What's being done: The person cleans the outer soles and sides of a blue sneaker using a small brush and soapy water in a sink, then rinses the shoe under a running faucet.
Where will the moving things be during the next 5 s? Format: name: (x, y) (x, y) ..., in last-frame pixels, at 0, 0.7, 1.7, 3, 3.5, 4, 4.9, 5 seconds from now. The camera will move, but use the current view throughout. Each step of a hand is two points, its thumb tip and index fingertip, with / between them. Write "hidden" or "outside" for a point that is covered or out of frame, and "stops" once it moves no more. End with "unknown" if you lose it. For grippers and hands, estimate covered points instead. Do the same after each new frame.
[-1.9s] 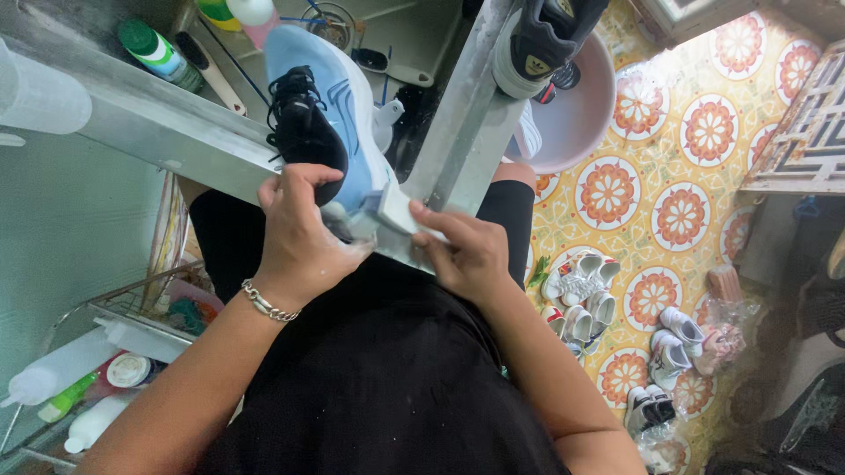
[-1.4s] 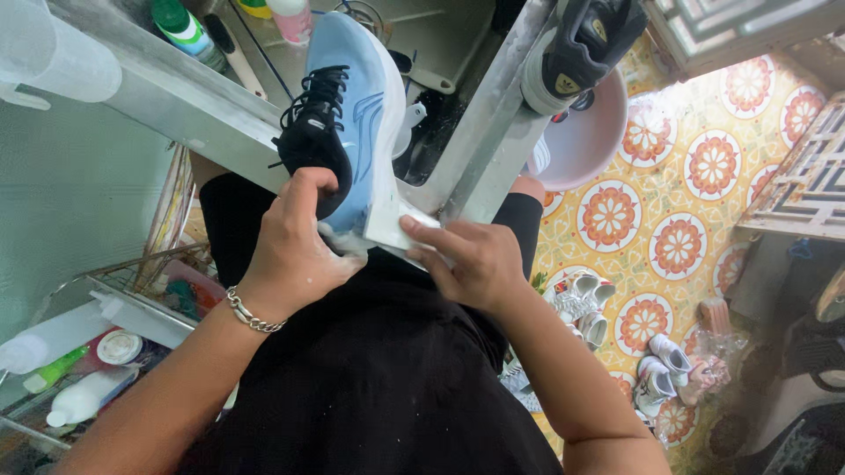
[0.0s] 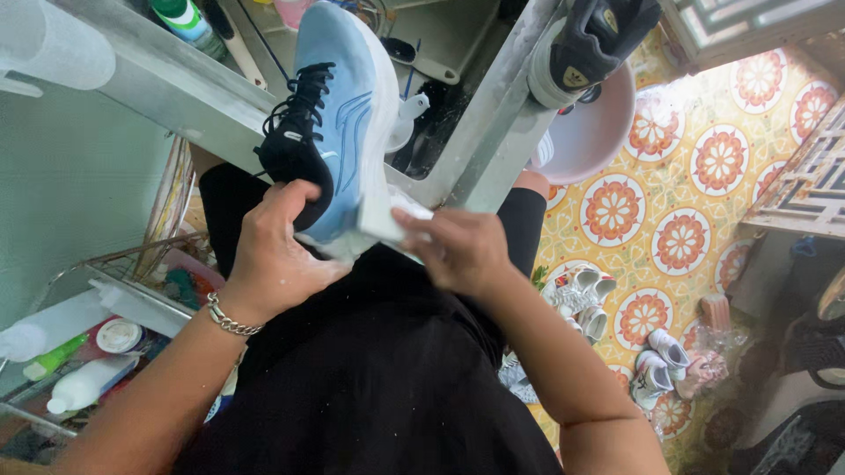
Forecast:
light blue sneaker with black laces: (333, 132) (315, 168) (325, 186) (258, 130) (275, 160) (348, 196) (326, 203) (325, 207)
white rectangular-head scrub brush: (387, 219) (382, 186) (404, 169) hidden (385, 75) (461, 139) (433, 139) (410, 169)
left hand: (357, 258)/(321, 198) (309, 227)/(298, 240) (318, 253)/(280, 272) (238, 195)/(213, 181) (277, 202)/(227, 207) (338, 248)/(274, 254) (313, 260)/(274, 256) (310, 260)/(272, 255)
right hand: (406, 232)/(403, 205) (400, 221)/(393, 189) (426, 191)/(416, 160) (385, 138)/(397, 138) (423, 125)/(421, 99) (457, 190)/(458, 158) (444, 181)/(443, 154) (442, 186)/(439, 157)

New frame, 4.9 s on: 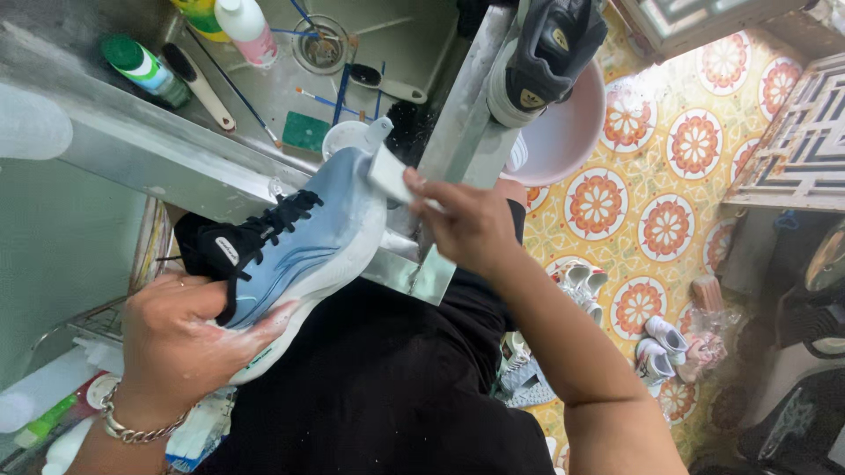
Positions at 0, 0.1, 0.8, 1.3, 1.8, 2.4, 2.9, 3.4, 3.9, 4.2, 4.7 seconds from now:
light blue sneaker with black laces: (298, 253) (298, 257) (291, 253) (276, 254) (286, 227) (272, 186) (153, 170) (195, 194) (176, 192) (187, 192) (237, 176)
white rectangular-head scrub brush: (396, 181) (377, 213) (386, 174) (366, 221) (383, 184) (402, 112) (330, 92) (250, 70) stops
left hand: (290, 313)/(250, 314) (287, 313)/(248, 312) (276, 318)/(237, 315) (270, 306)/(233, 304) (273, 279)/(241, 274) (280, 230)/(245, 244) (162, 247)/(139, 247) (196, 281)/(154, 271) (168, 252)/(182, 240) (147, 210)/(187, 200) (181, 185)/(226, 165)
right hand: (415, 214)/(411, 189) (413, 220)/(406, 193) (398, 206)/(393, 185) (394, 230)/(389, 203) (388, 224)/(377, 197) (388, 155)/(390, 125) (372, 239)/(357, 186) (361, 280)/(339, 235) (335, 253)/(319, 220) (336, 214)/(324, 184) (364, 171)/(363, 166)

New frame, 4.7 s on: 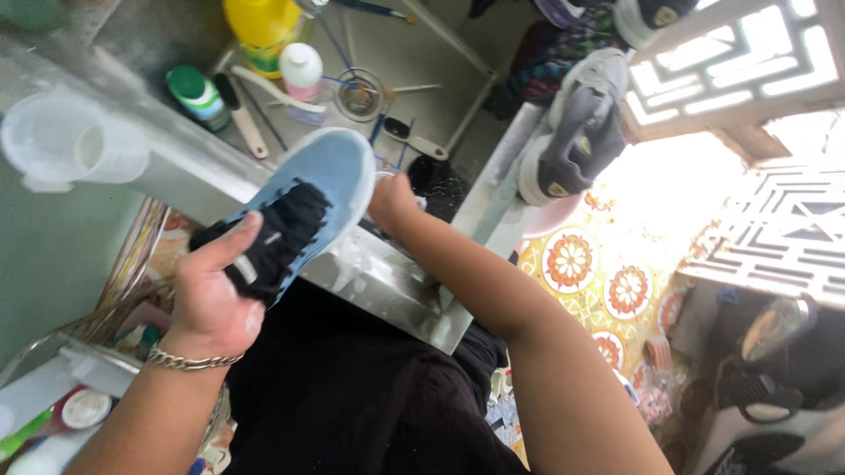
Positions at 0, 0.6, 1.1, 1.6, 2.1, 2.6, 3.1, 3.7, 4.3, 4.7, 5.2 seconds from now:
light blue sneaker with black laces: (297, 211) (313, 209) (345, 246) (354, 259) (358, 253) (369, 252) (360, 253) (361, 252) (365, 258) (368, 249) (360, 258)
pale blue oval-head scrub brush: hidden (403, 182) (468, 214) (446, 249) (435, 256) (489, 230) (450, 254) (435, 263) (422, 280) (486, 234) (452, 247)
left hand: (250, 215)/(286, 199) (213, 232)/(284, 206) (392, 312)/(405, 301) (404, 322)/(410, 311) (405, 323)/(414, 311) (417, 319)/(417, 307) (403, 323)/(411, 306) (404, 322)/(399, 317) (421, 326)/(415, 307) (423, 324)/(416, 306) (410, 325)/(416, 307)
right hand: (378, 206)/(377, 201) (422, 205)/(420, 190) (453, 248)/(467, 226) (461, 261)/(472, 247) (451, 278)/(465, 260) (463, 263)/(478, 250) (456, 271)/(471, 255) (448, 284)/(456, 259) (440, 295)/(445, 268) (462, 277)/(467, 254) (465, 261)/(478, 250)

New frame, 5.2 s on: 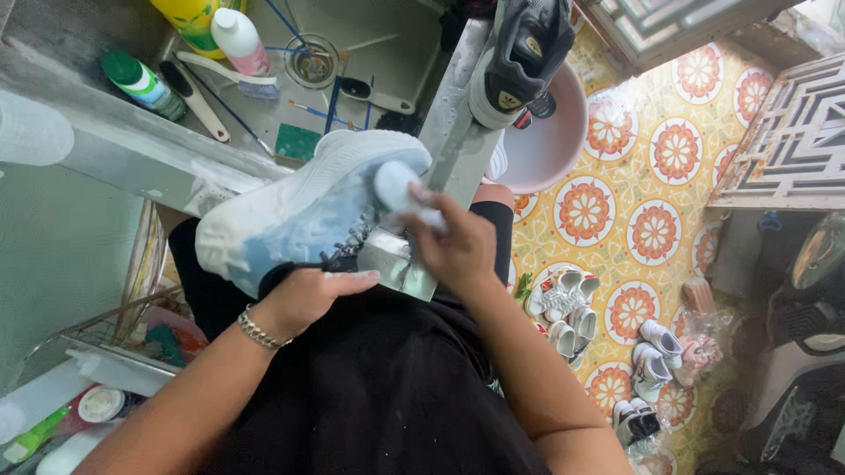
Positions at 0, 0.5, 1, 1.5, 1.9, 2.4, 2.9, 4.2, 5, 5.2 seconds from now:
pale blue oval-head scrub brush: (401, 190) (366, 200) (374, 171) (371, 143) (346, 162) (381, 137) (351, 183) (332, 199) (377, 170) (391, 151)
left hand: (370, 276)/(379, 260) (346, 291)/(364, 286) (305, 264)/(314, 258) (300, 232)/(319, 217) (323, 223)/(322, 205) (323, 219)/(321, 206) (324, 216)/(322, 201) stops
right hand: (418, 203)/(429, 190) (395, 209)/(410, 187) (385, 206)/(394, 183) (364, 185)/(376, 161) (358, 201)/(364, 173) (378, 175)/(386, 147) (373, 204)/(377, 177) (367, 203)/(369, 173) (381, 209)/(384, 180) (390, 192)/(393, 165)

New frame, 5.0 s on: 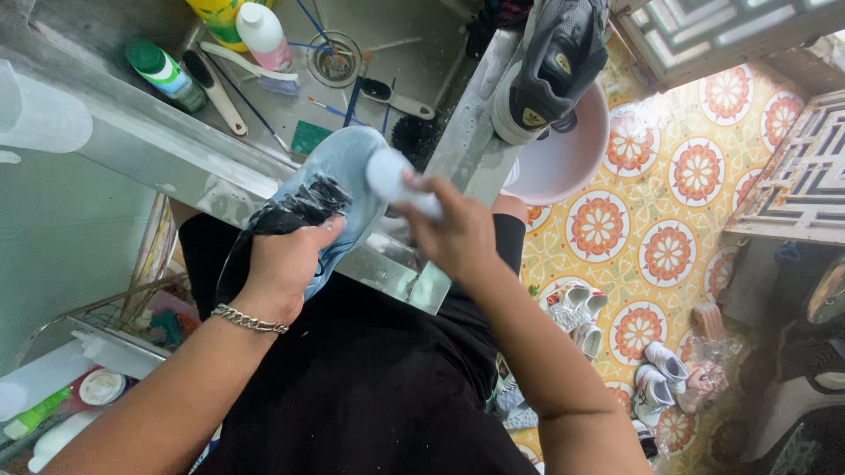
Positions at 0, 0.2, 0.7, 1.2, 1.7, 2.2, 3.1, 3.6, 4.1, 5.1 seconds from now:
light blue sneaker with black laces: (317, 208) (319, 209) (319, 209) (316, 204) (314, 202) (283, 199) (241, 188) (311, 164) (307, 180) (330, 176)
pale blue oval-head scrub brush: (395, 179) (410, 161) (385, 193) (390, 202) (402, 158) (386, 114) (361, 140) (346, 229) (379, 155) (358, 183)
left hand: (341, 220)/(338, 202) (339, 219)/(338, 203) (338, 220)/(338, 206) (337, 214)/(334, 201) (334, 217)/(333, 205) (248, 193)/(288, 177) (100, 206)/(227, 159) (221, 149)/(313, 136) (193, 127)/(309, 125) (234, 121)/(341, 124)
right hand: (397, 218)/(401, 189) (407, 202)/(411, 175) (401, 208)/(407, 182) (400, 224)/(406, 197) (397, 199)/(406, 174) (406, 149)/(399, 121) (380, 173)/(375, 139) (365, 241)/(374, 211) (369, 207)/(377, 181) (382, 201)/(391, 172)

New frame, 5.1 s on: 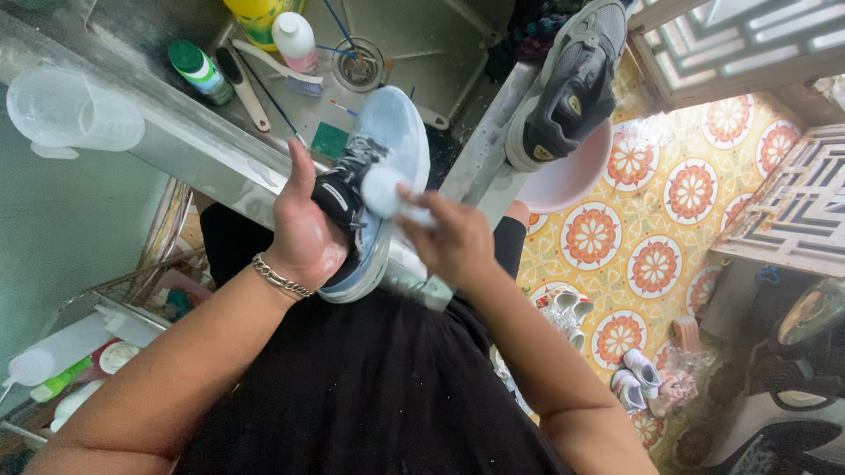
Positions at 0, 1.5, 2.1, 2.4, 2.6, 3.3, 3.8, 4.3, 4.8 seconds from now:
light blue sneaker with black laces: (367, 191) (352, 186) (348, 187) (346, 186) (349, 168) (308, 170) (274, 175) (310, 171) (379, 155)
pale blue oval-head scrub brush: (387, 194) (377, 187) (390, 173) (409, 170) (362, 218) (340, 200) (372, 182) (401, 165) (424, 194)
left hand: (289, 140)/(378, 140) (324, 178)/(372, 177) (321, 176)/(372, 176) (276, 160)/(359, 159) (231, 143)/(339, 137) (241, 140)/(305, 120) (281, 230)/(277, 200) (344, 277)/(310, 232) (394, 259)/(381, 187)
right hand: (408, 212)/(419, 186) (405, 192)/(415, 168) (407, 186)/(420, 164) (409, 193)/(421, 170) (383, 230)/(393, 203) (366, 208)/(368, 181) (379, 177)/(377, 171) (413, 206)/(414, 165) (416, 226)/(426, 205)

